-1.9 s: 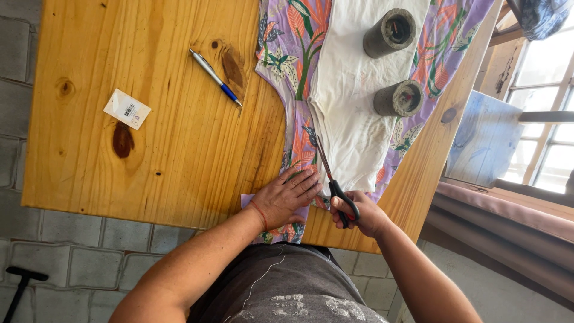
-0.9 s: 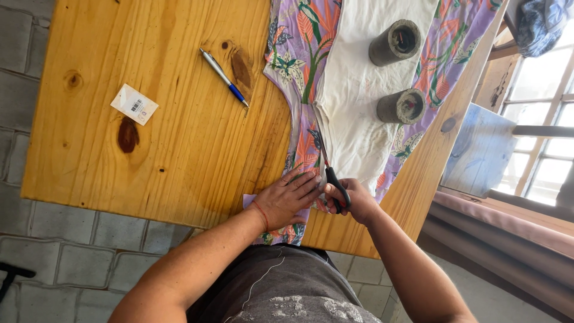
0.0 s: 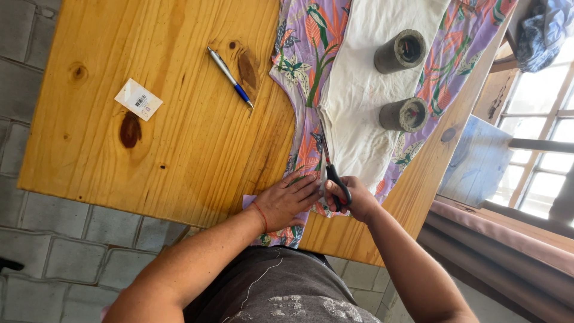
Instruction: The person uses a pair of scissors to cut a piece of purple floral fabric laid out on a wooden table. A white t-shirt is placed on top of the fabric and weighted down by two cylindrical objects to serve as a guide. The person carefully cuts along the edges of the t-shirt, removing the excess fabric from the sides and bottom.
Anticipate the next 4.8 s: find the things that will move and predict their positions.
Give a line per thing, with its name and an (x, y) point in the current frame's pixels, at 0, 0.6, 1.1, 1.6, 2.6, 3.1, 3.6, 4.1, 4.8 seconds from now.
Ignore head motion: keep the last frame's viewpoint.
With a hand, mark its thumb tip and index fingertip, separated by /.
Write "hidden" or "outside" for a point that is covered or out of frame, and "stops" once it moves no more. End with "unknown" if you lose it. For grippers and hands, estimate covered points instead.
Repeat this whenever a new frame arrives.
black-handled scissors: (330, 168) (333, 160) (337, 157) (341, 150) (348, 136) (349, 132) (348, 130) (353, 145) (417, 107)
left hand: (304, 226)/(322, 193) (304, 226)/(323, 192) (303, 225)/(323, 191) (304, 225)/(321, 192) (304, 224)/(321, 191) (304, 224)/(321, 191) (303, 223)/(321, 190) (304, 223)/(321, 190) (323, 174)/(327, 136)
right hand: (323, 180)/(328, 196) (325, 176)/(334, 190) (330, 175)/(341, 185) (336, 170)/(349, 177) (347, 161)/(362, 161) (348, 158)/(365, 157) (349, 156)/(365, 155) (354, 172)/(367, 169) (401, 129)/(432, 108)

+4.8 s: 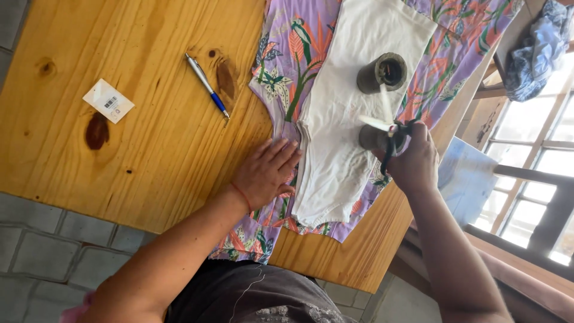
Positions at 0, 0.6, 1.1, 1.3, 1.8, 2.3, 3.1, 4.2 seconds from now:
black-handled scissors: (393, 131) (454, 69) (376, 149) (331, 167) (329, 168) (328, 159) (329, 140) (327, 134)
dark gray cylindrical weight: (378, 138) (418, 88) stops
right hand: (376, 152)/(407, 133) (416, 94)/(449, 85) (363, 167)/(363, 154) (336, 187)/(339, 197) (331, 187)/(338, 200) (326, 181)/(338, 187) (336, 167)/(353, 162) (336, 160)/(351, 153)

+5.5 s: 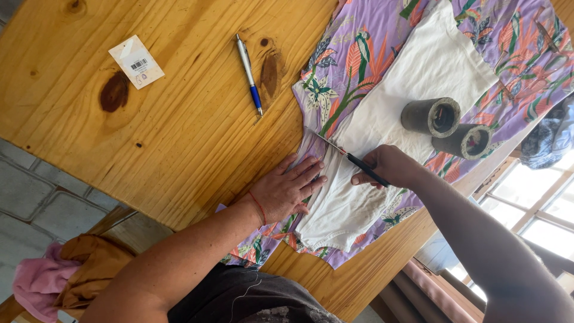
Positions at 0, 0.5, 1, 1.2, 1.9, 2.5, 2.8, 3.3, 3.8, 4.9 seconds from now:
black-handled scissors: (349, 156) (346, 151) (341, 148) (338, 145) (348, 156) (334, 227) (307, 216) (293, 212) (304, 204) (312, 199)
purple floral fabric scrap: (267, 233) (267, 233) (267, 233) (267, 233) (266, 234) (184, 57) outside outside stops
left hand: (309, 211)/(326, 178) (310, 212)/(326, 178) (309, 211)/(327, 177) (309, 211)/(326, 177) (297, 203)/(319, 187) outside outside (303, 51)/(303, 48) (326, 130)/(324, 127) (337, 129)/(323, 131)
right hand: (352, 187)/(369, 183) (351, 181)/(369, 176) (345, 178)/(363, 172) (343, 175)/(361, 170) (346, 187)/(364, 187) (324, 259)/(323, 259) (289, 237)/(296, 248) (270, 230)/(275, 236) (285, 223)/(287, 231) (297, 217)/(294, 229)

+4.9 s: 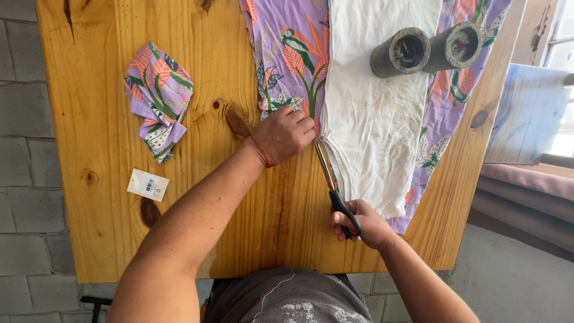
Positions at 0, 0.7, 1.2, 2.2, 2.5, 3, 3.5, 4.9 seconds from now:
black-handled scissors: (334, 192) (330, 191) (330, 185) (328, 175) (327, 174) (325, 176) (323, 176) (320, 177)
left hand: (312, 125)/(303, 135) (305, 132)/(297, 138) (301, 138)/(295, 139) (297, 149)/(297, 137) stops
right hand: (329, 216)/(334, 225) (326, 215)/(334, 225) (327, 214)/(335, 221) (324, 202)/(337, 209) (321, 201)/(335, 208) (320, 202)/(333, 210) (319, 201)/(332, 207) (314, 200)/(327, 208)

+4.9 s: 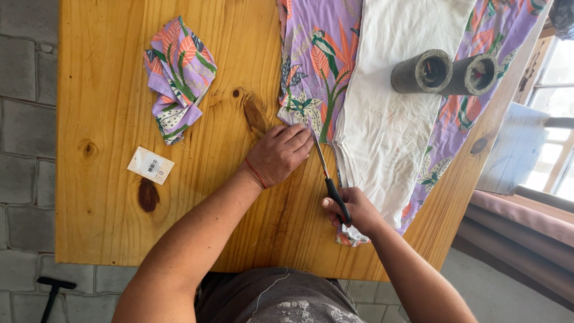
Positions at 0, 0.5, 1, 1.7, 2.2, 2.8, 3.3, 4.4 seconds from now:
black-handled scissors: (328, 181) (328, 181) (326, 180) (325, 176) (325, 173) (324, 169) (323, 163) (320, 149)
right hand: (320, 203)/(331, 213) (320, 202)/(332, 214) (317, 202)/(324, 214) (317, 196)/(327, 210) (316, 193)/(326, 207) (314, 188)/(324, 203) (312, 182)/(322, 197) (310, 168)/(317, 183)

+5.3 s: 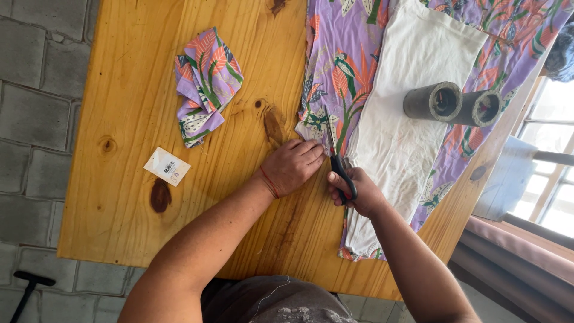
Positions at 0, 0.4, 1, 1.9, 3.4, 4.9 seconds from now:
black-handled scissors: (335, 156) (335, 151) (334, 150) (333, 142) (329, 125) (325, 106)
left hand: (319, 161)/(323, 155) (321, 163)/(323, 157) (314, 167)/(322, 133) (317, 159)/(323, 133) (318, 156)/(322, 133) (312, 148)/(319, 136)
right hand: (327, 173)/(331, 190) (328, 167)/(332, 184) (327, 165)/(331, 182) (325, 157)/(329, 175) (321, 139)/(326, 159) (318, 118)/(321, 141)

